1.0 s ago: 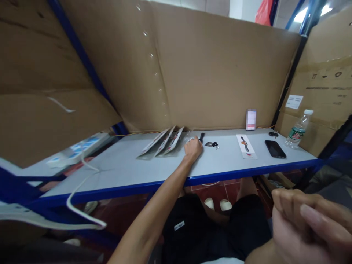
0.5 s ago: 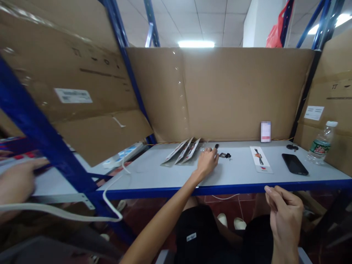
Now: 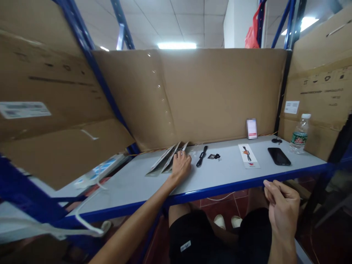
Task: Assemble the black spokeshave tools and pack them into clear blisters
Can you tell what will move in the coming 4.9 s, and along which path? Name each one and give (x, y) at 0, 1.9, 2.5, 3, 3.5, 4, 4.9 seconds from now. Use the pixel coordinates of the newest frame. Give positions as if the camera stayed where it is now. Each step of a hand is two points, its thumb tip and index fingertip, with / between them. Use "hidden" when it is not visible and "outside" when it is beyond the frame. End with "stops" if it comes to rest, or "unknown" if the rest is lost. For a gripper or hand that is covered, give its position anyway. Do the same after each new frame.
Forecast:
white printed spokeshave card: (182, 151) (186, 155) (187, 153) (201, 169) (193, 174) (193, 177) (180, 176)
left hand: (187, 161)/(189, 160) (187, 157)/(183, 157) (186, 154)/(187, 151) (191, 166)/(204, 163) (180, 166)/(194, 157) (183, 168)/(194, 160) (158, 180)/(177, 165)
right hand: (264, 179)/(277, 202) (273, 192)/(283, 210) (240, 184)/(252, 202) (202, 182)/(201, 194) (200, 192)/(197, 197) (202, 193)/(203, 194) (205, 182)/(208, 188)

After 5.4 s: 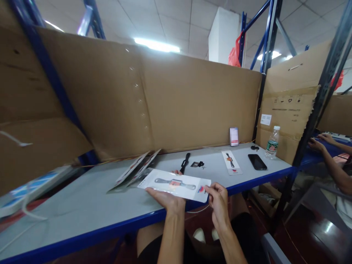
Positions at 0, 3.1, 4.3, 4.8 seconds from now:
black spokeshave: hidden (215, 172) (200, 164) (199, 166)
white printed spokeshave card: (177, 185) (233, 161) stops
clear plastic blister: (144, 176) (164, 156) (160, 168) (160, 168)
left hand: (143, 189)/(165, 171) (168, 146)/(165, 145) (199, 175)/(200, 176) (198, 172)/(199, 176)
right hand: (206, 187)/(212, 195) (214, 167)/(213, 168) (197, 168)/(199, 170) (201, 169)/(196, 170)

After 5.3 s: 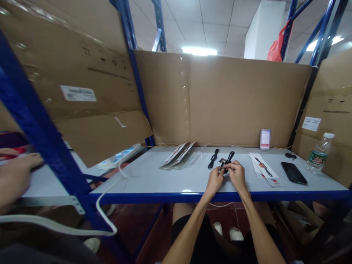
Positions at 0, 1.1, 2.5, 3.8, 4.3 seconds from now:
right hand: (229, 167)/(223, 168) (229, 166)/(223, 164) (228, 167)/(222, 167) (234, 163)/(232, 164) (234, 161)/(233, 161)

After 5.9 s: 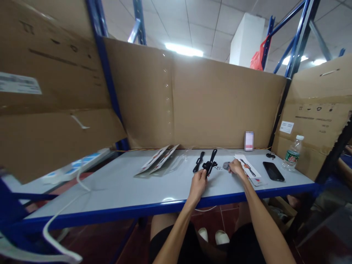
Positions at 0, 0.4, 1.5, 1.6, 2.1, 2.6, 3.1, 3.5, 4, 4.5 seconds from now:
black spokeshave: (208, 166) (211, 167) (206, 164) (206, 164) (206, 166) (196, 156) (192, 159) (195, 160) (197, 159) (198, 156)
right hand: (229, 165)/(229, 169) (228, 161)/(227, 163) (234, 166)/(234, 169) (233, 167)/(233, 170) (230, 172)/(228, 173) (230, 174)/(227, 176) stops

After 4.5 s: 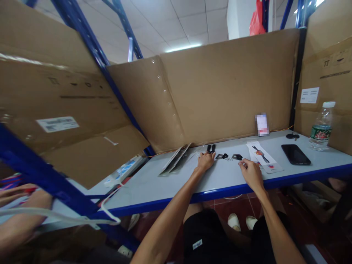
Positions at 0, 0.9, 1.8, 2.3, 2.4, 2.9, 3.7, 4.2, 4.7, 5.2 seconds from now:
white printed spokeshave card: (171, 161) hidden hidden (161, 164) (160, 162) (178, 158) (200, 179) (197, 185) (196, 188) (186, 184)
left hand: (215, 153)/(213, 158) (179, 148)/(177, 144) unknown
right hand: (241, 164)/(238, 166) (241, 163)/(239, 166) (242, 164)/(239, 166) (241, 163)/(240, 166) (241, 163)/(241, 166) (220, 171)/(220, 177) (209, 198)/(206, 195) (206, 205)/(203, 204) (204, 205)/(203, 204) (217, 191)/(220, 181)

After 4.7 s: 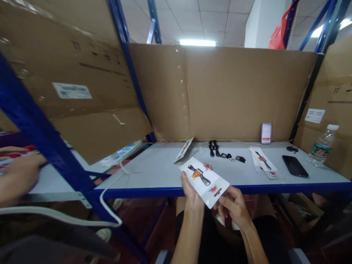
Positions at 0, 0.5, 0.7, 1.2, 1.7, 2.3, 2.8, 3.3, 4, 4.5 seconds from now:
black spokeshave: hidden hidden hidden hidden (199, 158) (202, 159) (210, 167) (232, 159) (245, 165) (243, 166)
white printed spokeshave card: (203, 181) (195, 176) (198, 175) (201, 169) (220, 180) (302, 194) (270, 159) stops
clear plastic blister: hidden hidden hidden hidden (200, 153) (204, 164) (212, 173) (228, 153) (192, 141) (196, 148)
left hand: (186, 168)/(198, 160) (171, 171)/(191, 160) (177, 169)/(194, 160) unknown
right hand: (218, 197)/(212, 196) (226, 187)/(229, 178) (229, 187)/(222, 179) (222, 185)/(217, 184) (252, 204)/(240, 198) (324, 223)/(314, 200) (261, 168)/(255, 158) (232, 149)/(230, 156) (244, 160)/(241, 164) (242, 161)/(240, 166)

